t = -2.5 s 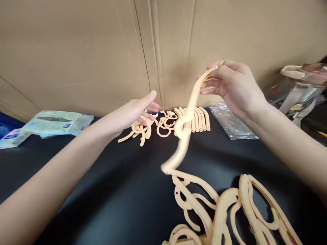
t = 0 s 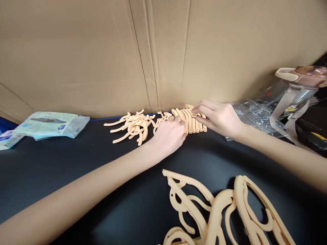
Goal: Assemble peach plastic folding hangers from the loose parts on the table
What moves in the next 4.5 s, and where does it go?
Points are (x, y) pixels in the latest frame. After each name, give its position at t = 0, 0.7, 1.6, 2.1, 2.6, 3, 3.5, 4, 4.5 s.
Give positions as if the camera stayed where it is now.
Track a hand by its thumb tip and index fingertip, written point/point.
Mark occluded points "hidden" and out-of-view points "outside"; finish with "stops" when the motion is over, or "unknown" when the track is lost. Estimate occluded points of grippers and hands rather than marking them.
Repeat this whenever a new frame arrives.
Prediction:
peach hanger arm section: (189, 110) (169, 104) (187, 121) (188, 121) hidden hidden hidden hidden hidden
peach folding hanger: (201, 187) (201, 187) (201, 187) (201, 187) (193, 185) (186, 165) (198, 155) (226, 128) (161, 110)
peach notched hanger extension: hidden hidden hidden hidden hidden hidden (164, 143) (144, 127) hidden
left hand: (184, 132)/(181, 129) (151, 106)/(150, 117) (166, 137)/(166, 132) (179, 138)/(180, 132) (166, 171)/(162, 165) (172, 129)/(167, 141) (165, 116)/(164, 133) (143, 103)/(145, 119) (162, 109)/(169, 117)
right hand: (196, 113)/(195, 115) (187, 125)/(181, 121) (188, 113)/(200, 124) (198, 119)/(198, 118) (183, 183)/(189, 180) (171, 141)/(178, 142) (174, 119)/(169, 118) (191, 82)/(185, 93) (191, 96)/(196, 90)

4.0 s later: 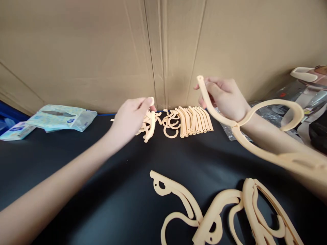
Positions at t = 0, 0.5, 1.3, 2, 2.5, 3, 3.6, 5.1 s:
peach folding hanger: (238, 128) (171, 107) (166, 129) (184, 130) (185, 126) (185, 126) (188, 123) (193, 121)
peach curved hanger arm: hidden hidden (200, 101) (198, 112) (199, 113) (203, 107) hidden hidden
left hand: (152, 99)/(152, 115) (172, 105)/(178, 114) (183, 128)/(174, 138) (178, 126)/(180, 134) (177, 124)/(175, 133) (178, 123)/(176, 130) (179, 124)/(174, 139) (183, 123)/(174, 142)
right hand: (202, 79)/(195, 90) (202, 93)/(209, 88) (198, 98)/(199, 110) (195, 112)/(198, 112) (198, 122)/(195, 112) (203, 113)/(200, 103) (182, 121)/(177, 125) (195, 108)/(182, 105)

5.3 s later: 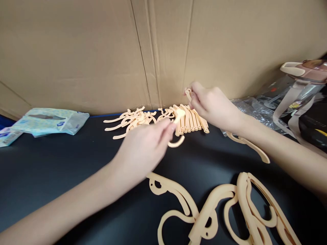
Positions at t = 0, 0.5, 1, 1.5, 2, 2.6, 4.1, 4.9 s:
peach folding hanger: (227, 133) (206, 131) (165, 113) (172, 114) (203, 94) (200, 117) hidden hidden
peach folding hanger: (187, 199) (187, 199) (187, 199) (187, 199) (187, 199) (187, 199) (174, 154) (221, 134)
left hand: (171, 122)/(164, 138) (159, 113)/(156, 115) (165, 113)/(167, 123) (167, 121)/(163, 130) (140, 109)/(135, 117) (142, 110)/(138, 114) (171, 116)/(167, 129) (160, 108)/(156, 126)
right hand: (192, 98)/(184, 97) (196, 85)/(194, 85) (189, 104)/(189, 103) (185, 114)/(182, 120) (202, 92)/(205, 90) (206, 131)/(202, 125) (169, 126)/(180, 130) (189, 93)/(189, 105)

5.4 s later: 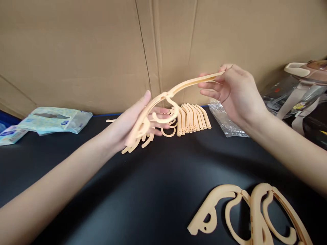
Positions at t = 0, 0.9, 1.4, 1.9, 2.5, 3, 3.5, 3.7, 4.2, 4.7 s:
peach folding hanger: (169, 95) (167, 114) (177, 127) (165, 143) (190, 106) (184, 113) (219, 140) (225, 126) (180, 100) (173, 115)
peach curved hanger arm: hidden hidden (202, 98) (205, 116) hidden hidden hidden (207, 117) stops
peach hanger hook: hidden hidden hidden hidden hidden (179, 143) (178, 135) (171, 128) (169, 131) hidden
left hand: (153, 94)/(166, 114) (175, 116)/(184, 125) (187, 128)/(176, 149) (174, 117)/(169, 136) (170, 112)/(168, 124) (177, 118)/(178, 134) (171, 120)/(172, 134) (167, 115)/(171, 125) (166, 97)/(177, 121) (166, 122)/(163, 129)
right hand: (214, 77)/(221, 74) (192, 114)/(184, 114) (202, 97)/(200, 100) (199, 104)/(198, 102) (184, 110)/(197, 120) (196, 109)/(185, 110) (190, 115)/(193, 122) (202, 90)/(197, 100) (206, 87)/(213, 81) (186, 114)/(185, 112)

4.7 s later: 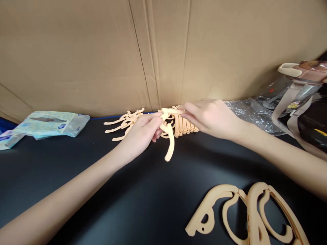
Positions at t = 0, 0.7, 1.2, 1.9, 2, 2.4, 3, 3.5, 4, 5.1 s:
peach folding hanger: (169, 117) (208, 109) (206, 102) (200, 115) (199, 114) (203, 114) hidden hidden hidden hidden
peach folding hanger: (224, 191) (224, 191) (224, 191) (219, 186) (219, 187) (201, 180) (214, 151) (213, 164) (250, 145) (169, 144)
peach notched hanger extension: hidden (171, 141) (148, 136) (148, 136) (148, 136) hidden hidden hidden hidden hidden
peach notched hanger extension: hidden hidden hidden hidden hidden hidden (162, 151) (171, 171) (151, 128) hidden
left hand: (162, 124)/(159, 131) (167, 120)/(165, 135) (140, 129)/(132, 126) (176, 201)/(183, 205) (172, 194)/(181, 198) (172, 147)/(166, 140) (168, 135)/(168, 131) (174, 142)/(174, 163) (150, 115)/(150, 121) (178, 149)/(161, 161)
right hand: (182, 115)/(182, 113) (201, 86)/(194, 95) (210, 107)/(207, 107) (207, 125)/(201, 125) (207, 127)/(201, 126) (175, 146)/(174, 147) (179, 135)/(175, 129) (180, 140)/(178, 139) (194, 103)/(194, 109) (182, 142)/(176, 140)

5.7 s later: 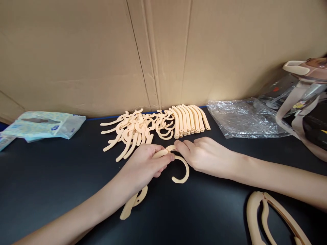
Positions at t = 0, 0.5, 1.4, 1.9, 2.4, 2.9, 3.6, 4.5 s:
peach folding hanger: (168, 150) (166, 153) (174, 157) (174, 166) (174, 166) (174, 169) (174, 169) (182, 138)
peach curved hanger arm: hidden (214, 99) (204, 116) (206, 117) (207, 104) (208, 109) (203, 116) (201, 111)
left hand: (180, 156)/(163, 166) (177, 141)/(154, 158) (166, 143)/(175, 145) (168, 143)/(176, 151) (167, 144)/(176, 152) (168, 145)/(177, 153) (171, 142)/(178, 153) (171, 145)/(175, 165)
right hand: (188, 149)/(182, 152) (212, 90)/(203, 93) (212, 119)/(205, 120) (208, 114)/(202, 112) (207, 108)/(206, 101) (204, 113)/(201, 111) (204, 111)/(199, 107) (194, 136)/(185, 130)

